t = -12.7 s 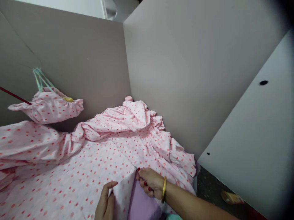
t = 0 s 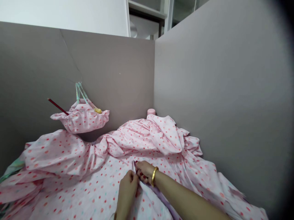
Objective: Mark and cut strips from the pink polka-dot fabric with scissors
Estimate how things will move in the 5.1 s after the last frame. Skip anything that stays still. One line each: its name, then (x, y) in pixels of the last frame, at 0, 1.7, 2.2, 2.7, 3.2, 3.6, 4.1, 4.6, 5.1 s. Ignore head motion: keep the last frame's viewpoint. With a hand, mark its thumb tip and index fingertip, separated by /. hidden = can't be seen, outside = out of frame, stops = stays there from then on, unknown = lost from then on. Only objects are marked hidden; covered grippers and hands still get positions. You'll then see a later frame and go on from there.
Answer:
pink polka-dot fabric: (122, 173) (114, 180) stops
red pencil: (58, 106) (47, 106) (42, 94) (122, 202) (113, 172) outside outside outside outside
scissors: (140, 172) hidden hidden (161, 168) stops
right hand: (137, 165)/(137, 170) (49, 114)/(43, 111) (30, 89)/(46, 88) (113, 195)/(113, 183) (96, 182)/(97, 184) outside outside outside outside

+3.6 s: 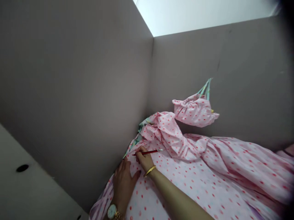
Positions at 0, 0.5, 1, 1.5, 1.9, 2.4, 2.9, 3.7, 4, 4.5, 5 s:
red pencil: (147, 152) (141, 152) (139, 154) (147, 156) (150, 157) (151, 158) (159, 158) (164, 160) (169, 163) (181, 167) (187, 168)
left hand: (135, 170)/(130, 161) (134, 170)/(130, 161) (134, 170)/(130, 158) (136, 169)/(132, 162) (136, 168)/(133, 161) (136, 169)/(134, 157) (136, 169)/(133, 157) (151, 169)/(147, 156) (153, 170)/(146, 155) (153, 170)/(146, 155) (168, 172)/(168, 162)
right hand: (138, 152)/(137, 153) (132, 153)/(131, 154) (132, 155)/(131, 156) (137, 157)/(136, 158) (141, 158)/(140, 159) (141, 159)/(141, 159) (148, 160)/(147, 161) (153, 162)/(153, 162) (157, 164)/(156, 164) (169, 167)/(168, 167) (172, 167)/(173, 168)

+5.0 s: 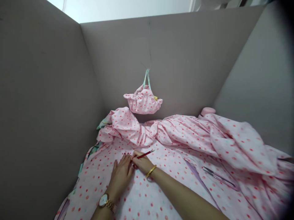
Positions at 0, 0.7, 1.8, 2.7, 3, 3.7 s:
red pencil: (143, 155) (153, 154) (156, 157) (162, 156) (166, 154) (181, 153)
right hand: (133, 160)/(132, 161) (145, 159)/(144, 159) (146, 159)/(145, 160) (153, 159)/(152, 159) (157, 158)/(157, 158) (170, 155)/(170, 155)

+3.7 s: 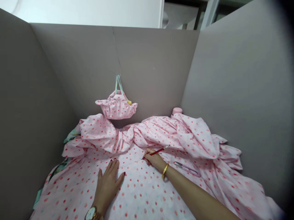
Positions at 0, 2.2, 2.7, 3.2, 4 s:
pink polka-dot fabric: (140, 169) (140, 169) (140, 169) (140, 169) (142, 191)
red pencil: (155, 153) (95, 116) (81, 89) (80, 97) (87, 100)
right hand: (146, 157)/(145, 157) (100, 120)/(104, 128) (86, 84)/(82, 85) (98, 100)/(91, 101) (183, 219)/(183, 216)

